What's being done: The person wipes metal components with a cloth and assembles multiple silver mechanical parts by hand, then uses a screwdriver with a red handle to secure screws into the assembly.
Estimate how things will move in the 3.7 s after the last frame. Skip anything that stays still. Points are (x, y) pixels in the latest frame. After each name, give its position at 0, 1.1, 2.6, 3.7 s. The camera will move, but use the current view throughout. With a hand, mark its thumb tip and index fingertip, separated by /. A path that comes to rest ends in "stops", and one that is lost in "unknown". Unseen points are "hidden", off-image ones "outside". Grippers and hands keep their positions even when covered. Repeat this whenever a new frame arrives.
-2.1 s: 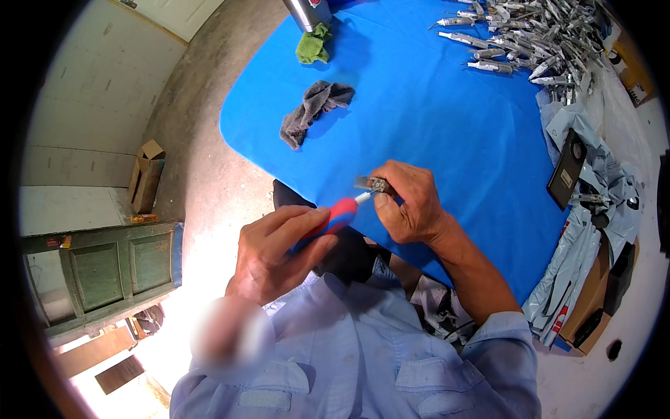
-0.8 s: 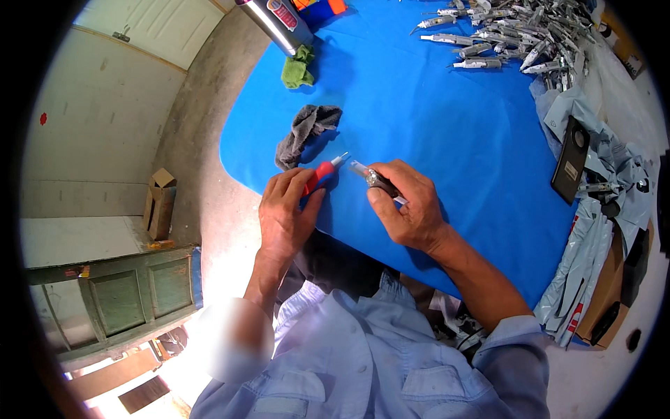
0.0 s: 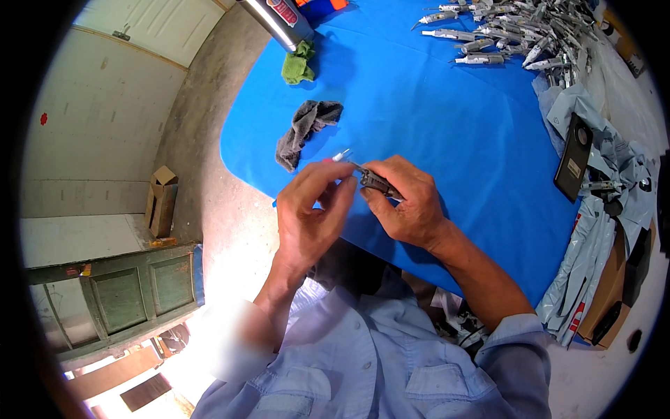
silver metal mechanical part: (377, 182) (371, 185) stops
left hand: (349, 184)/(349, 169) (347, 199)/(347, 190) (345, 189)/(343, 185) (339, 195)/(337, 185)
right hand: (367, 188)/(367, 170) (365, 193)/(364, 175) (361, 199)/(358, 183) (361, 196)/(361, 182)

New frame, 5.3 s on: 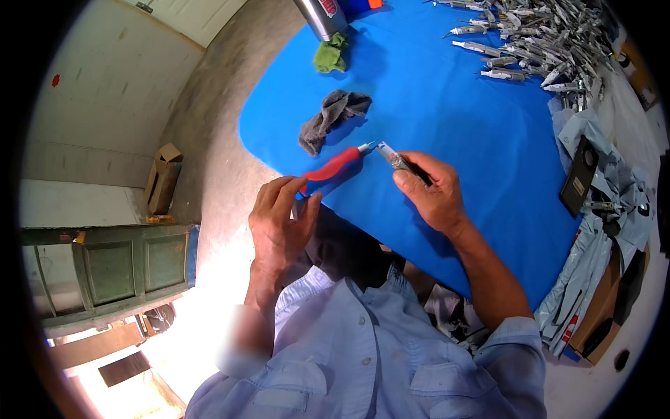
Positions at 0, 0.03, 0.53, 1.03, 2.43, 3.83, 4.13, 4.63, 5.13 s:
red and blue screwdriver: (330, 170) (331, 168) (326, 164) (363, 195) (361, 225) stops
silver metal mechanical part: (399, 162) (401, 161) (410, 156) (405, 162) (400, 185) (398, 189) stops
left hand: (314, 195)/(306, 179) (313, 196)/(305, 179) (322, 182)/(316, 164) (349, 212)/(352, 185) (352, 241)/(347, 213) (354, 245)/(352, 216) (352, 242)/(349, 212) (351, 245)/(350, 217) (350, 244)/(354, 217)
right hand: (398, 176)/(393, 165) (399, 175)/(394, 164) (410, 171)/(399, 160) (405, 175)/(394, 156) (383, 196)/(393, 185) (385, 196)/(393, 191) stops

